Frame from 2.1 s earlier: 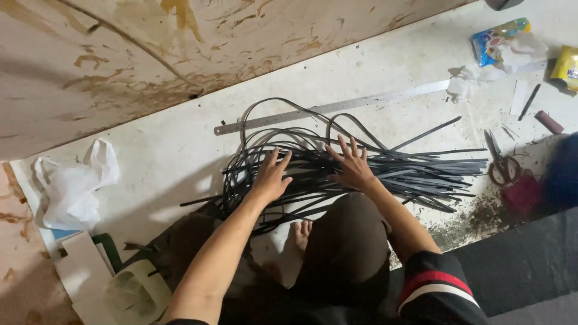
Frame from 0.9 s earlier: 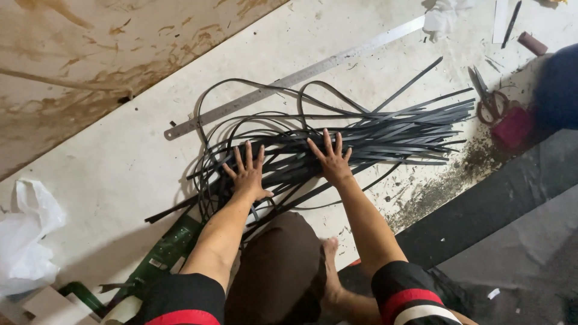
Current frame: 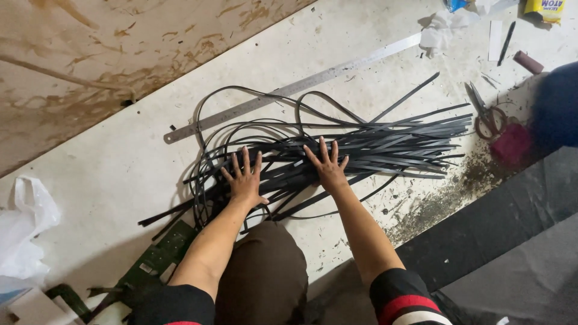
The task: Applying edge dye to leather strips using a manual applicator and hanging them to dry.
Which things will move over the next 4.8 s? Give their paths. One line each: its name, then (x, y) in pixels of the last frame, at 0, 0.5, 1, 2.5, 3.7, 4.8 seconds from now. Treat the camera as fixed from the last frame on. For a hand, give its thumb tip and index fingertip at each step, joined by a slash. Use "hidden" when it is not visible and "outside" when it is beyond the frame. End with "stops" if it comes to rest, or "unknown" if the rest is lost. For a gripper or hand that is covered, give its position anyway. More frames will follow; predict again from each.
black leather strip: (325, 214) (325, 214) (325, 214) (337, 202) (379, 178) outside
left hand: (266, 204)/(259, 155) (302, 241)/(318, 216) (352, 234)/(322, 203) (364, 243)/(349, 232) (353, 236)/(327, 226) outside
right hand: (316, 188)/(305, 148) (354, 212)/(342, 189) (370, 202)/(362, 188) (383, 213)/(383, 210) (432, 196)/(428, 195) outside

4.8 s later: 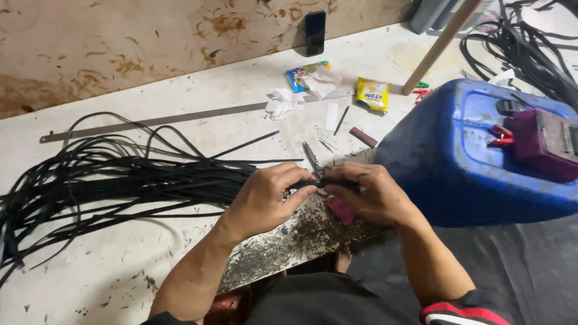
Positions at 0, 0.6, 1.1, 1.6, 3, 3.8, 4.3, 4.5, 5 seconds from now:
black leather strip: (320, 182) (496, 160) (543, 156) (547, 154) (528, 148) (510, 139) (514, 131) (515, 128) (516, 127)
left hand: (313, 187)/(315, 181) (463, 165)/(466, 159) (505, 157)/(507, 158) (512, 158)/(516, 154) (502, 156)/(506, 146) (484, 145)/(479, 141) (481, 133)/(475, 139) (477, 131)/(471, 138) (480, 131)/(477, 133)
right hand: (328, 187)/(325, 181) (497, 164)/(498, 159) (536, 164)/(541, 160) (537, 165)/(545, 160) (514, 164)/(524, 153) (508, 146)/(503, 152) (522, 138)/(506, 142) (522, 138)/(510, 136) (518, 139)/(508, 136)

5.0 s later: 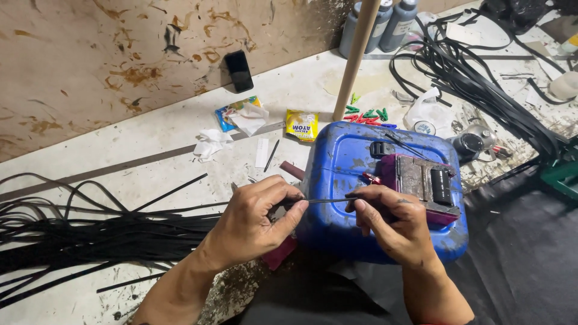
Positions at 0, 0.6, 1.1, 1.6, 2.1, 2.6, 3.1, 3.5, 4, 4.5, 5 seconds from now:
black leather strip: (328, 200) (365, 199) (412, 192) (417, 182) (410, 179) (402, 185) (415, 183) (418, 180) (435, 184) (444, 186) (444, 186)
left hand: (302, 203)/(304, 204) (344, 198)/(351, 196) (390, 190)/(395, 188) (393, 182)/(397, 179) (386, 179)/(390, 180) (386, 184)/(380, 181) (401, 186)/(402, 180) (401, 181)/(404, 176) (419, 185)/(422, 181) stops
right hand: (356, 201)/(348, 198) (392, 199)/(389, 195) (442, 194)/(436, 192) (447, 187)/(441, 187) (437, 183)/(432, 181) (434, 187)/(429, 188) (438, 184)/(430, 185) (443, 180)/(434, 182) (457, 186)/(450, 188) (477, 189)/(467, 190) (473, 189)/(469, 190)

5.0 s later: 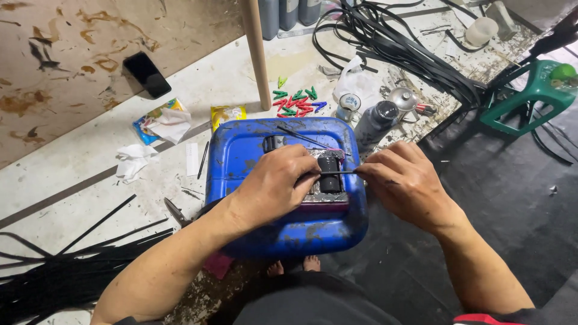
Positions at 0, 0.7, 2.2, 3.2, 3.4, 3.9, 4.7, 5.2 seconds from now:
right hand: (362, 171)/(359, 172) (346, 170)/(348, 173) (373, 175)/(374, 178) (369, 175)/(370, 177) (345, 172)/(346, 177) (353, 175)/(356, 180) (345, 175)/(347, 178) (344, 173)/(348, 182)

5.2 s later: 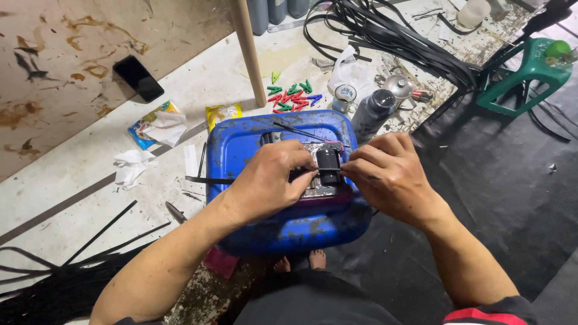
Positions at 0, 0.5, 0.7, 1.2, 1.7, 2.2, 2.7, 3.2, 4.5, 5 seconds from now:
black leather strip: (329, 169) (332, 169) (338, 168) (333, 168) (329, 170) (326, 168) (327, 169) (333, 167) (333, 166) (346, 166)
left hand: (313, 171)/(314, 172) (313, 173)/(313, 173) (312, 172)/(313, 173) (313, 172)/(312, 174) (313, 172)/(312, 174) (312, 172)/(313, 173) (311, 174)/(312, 175) (310, 173)/(311, 172) (311, 171)/(315, 172) (316, 170)/(325, 169)
right hand: (343, 163)/(347, 172) (352, 164)/(353, 172) (366, 164)/(366, 167) (356, 164)/(356, 166) (347, 164)/(348, 171) (340, 163)/(341, 168) (341, 163)/(345, 167) (352, 162)/(355, 165) (352, 161)/(351, 162) (372, 161)/(370, 165)

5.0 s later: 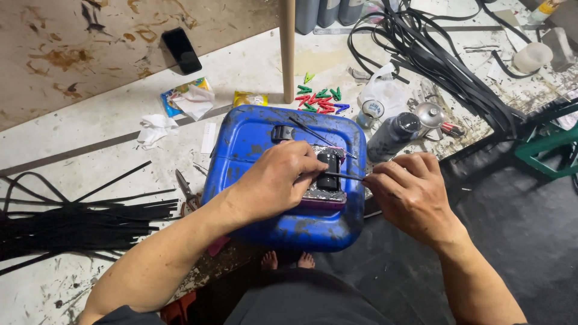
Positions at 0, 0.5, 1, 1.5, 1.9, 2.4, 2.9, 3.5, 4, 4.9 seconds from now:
black leather strip: (344, 176) (352, 178) (358, 181) (350, 218) (232, 305) outside outside outside outside outside
left hand: (313, 172)/(323, 174) (326, 174)/(335, 164) (330, 180)/(339, 162) (322, 221)/(308, 229) (209, 306)/(205, 318) outside outside outside outside outside
right hand: (371, 178)/(369, 182) (384, 181)/(378, 180) (386, 185)/(383, 184) (364, 219)/(377, 223) (258, 309)/(269, 316) outside outside outside outside outside

